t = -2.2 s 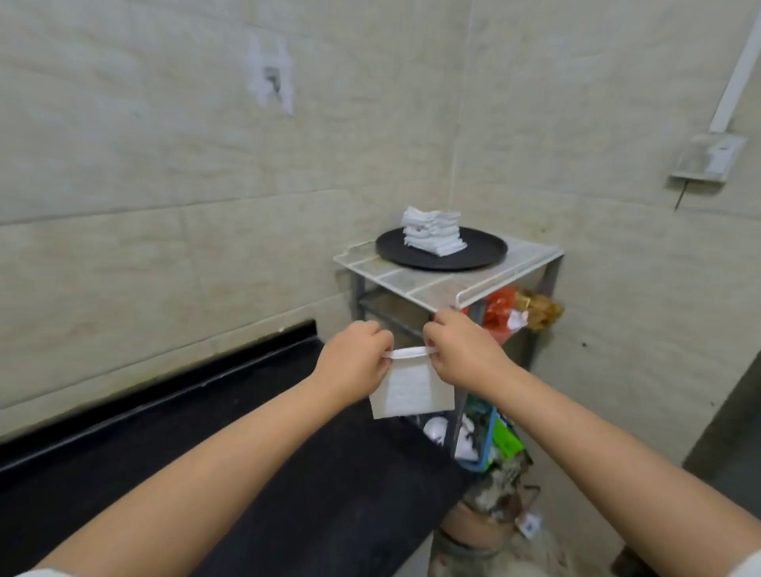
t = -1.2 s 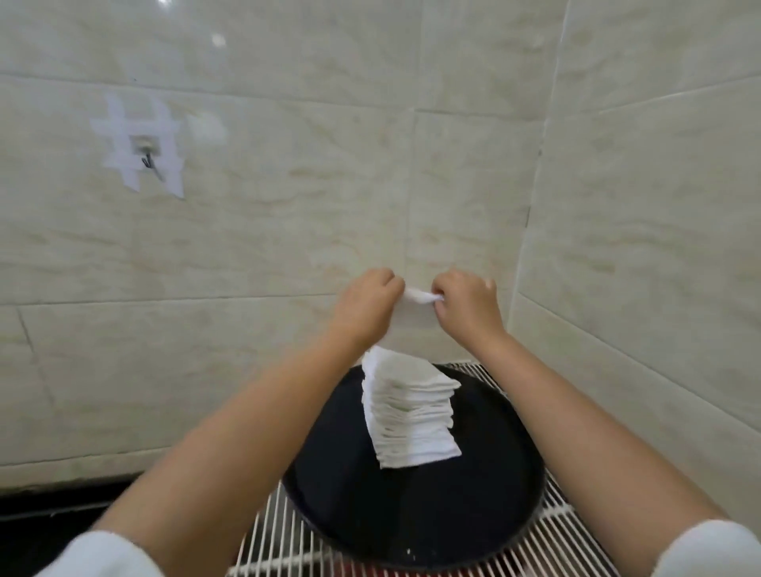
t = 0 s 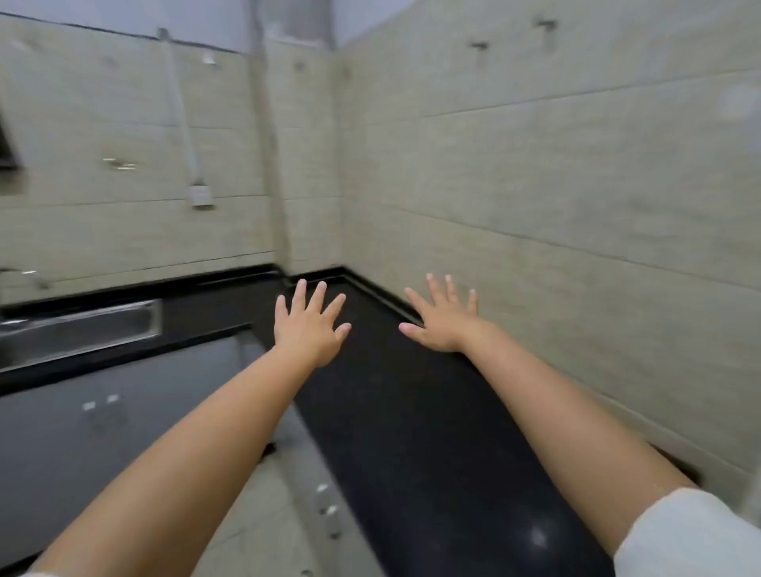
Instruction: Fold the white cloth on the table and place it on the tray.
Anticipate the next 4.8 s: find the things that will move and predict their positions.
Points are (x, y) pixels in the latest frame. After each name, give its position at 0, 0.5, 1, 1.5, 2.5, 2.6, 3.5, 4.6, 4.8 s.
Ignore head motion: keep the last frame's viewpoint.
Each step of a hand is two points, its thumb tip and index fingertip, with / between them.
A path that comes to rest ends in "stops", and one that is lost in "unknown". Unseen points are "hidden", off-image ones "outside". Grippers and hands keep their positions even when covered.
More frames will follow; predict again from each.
white cloth: hidden outside outside outside outside outside (177, 293) (312, 331) (319, 336)
left hand: (350, 316)/(342, 286) outside outside outside outside outside (168, 281)/(159, 286) (311, 317)/(312, 319) (322, 318)/(323, 321)
right hand: (400, 322)/(407, 286) (59, 313)/(71, 281) outside outside outside outside (211, 276)/(213, 278) (334, 339)/(335, 344) (348, 340)/(349, 346)

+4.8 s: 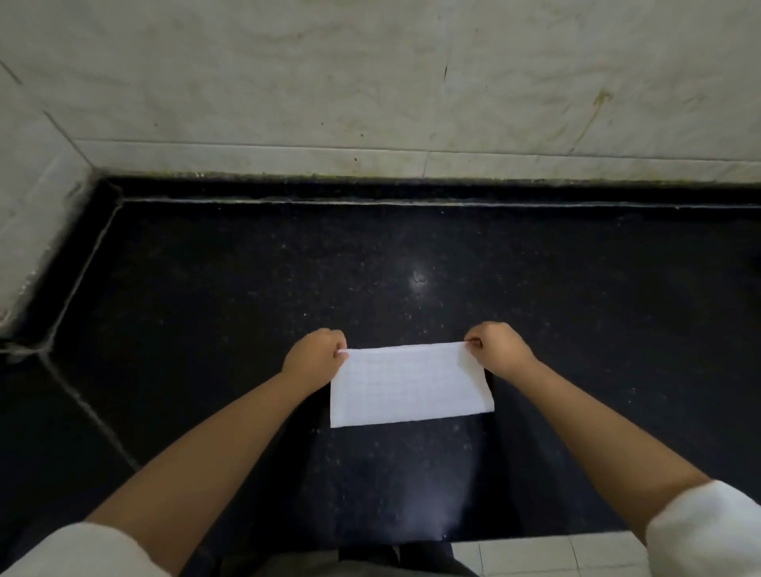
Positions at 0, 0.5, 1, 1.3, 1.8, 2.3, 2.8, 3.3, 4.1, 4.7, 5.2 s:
white cloth: (410, 383) (408, 386) (408, 360) (412, 361) (407, 359) (370, 365) (363, 367) (366, 368) outside outside outside
left hand: (343, 345)/(341, 346) (340, 349)/(340, 349) (335, 423)/(340, 416) (375, 369)/(370, 351) (392, 357)/(372, 324) (290, 396)/(282, 384) (294, 402)/(285, 391) (373, 436)/(360, 414) outside outside outside
right hand: (474, 337)/(467, 341) (469, 343)/(464, 343) (486, 378)/(483, 372) (483, 366)/(496, 360) (466, 346)/(473, 350) (355, 407)/(349, 406) (355, 419)/(343, 405) (409, 390)/(399, 394) outside outside outside

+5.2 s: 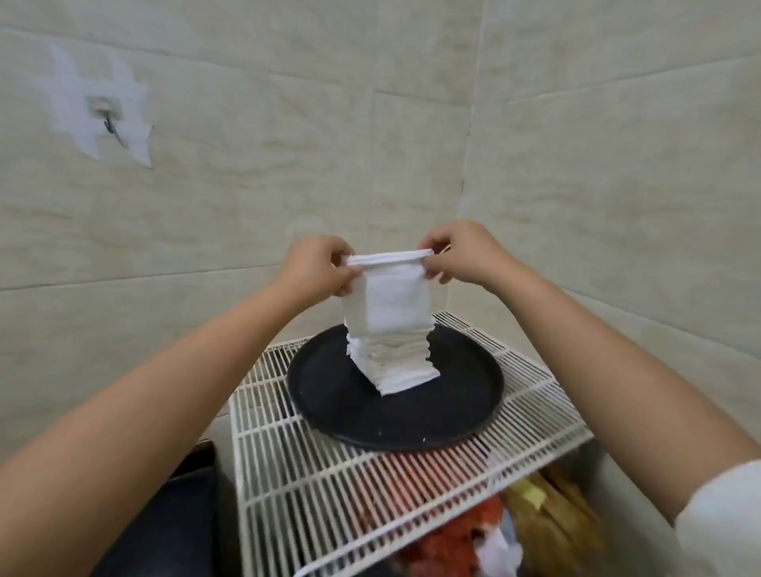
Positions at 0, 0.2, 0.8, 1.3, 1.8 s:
white cloth: (389, 293) (401, 242) (402, 305) (392, 307) (382, 316)
left hand: (356, 265)/(353, 262) (374, 240)/(371, 233) (393, 311)/(388, 302) (375, 290)/(377, 315) (361, 327)/(368, 337)
right hand: (432, 263)/(417, 263) (434, 236)/(424, 237) (435, 315)/(425, 316) (417, 305)/(411, 316) (398, 305)/(381, 321)

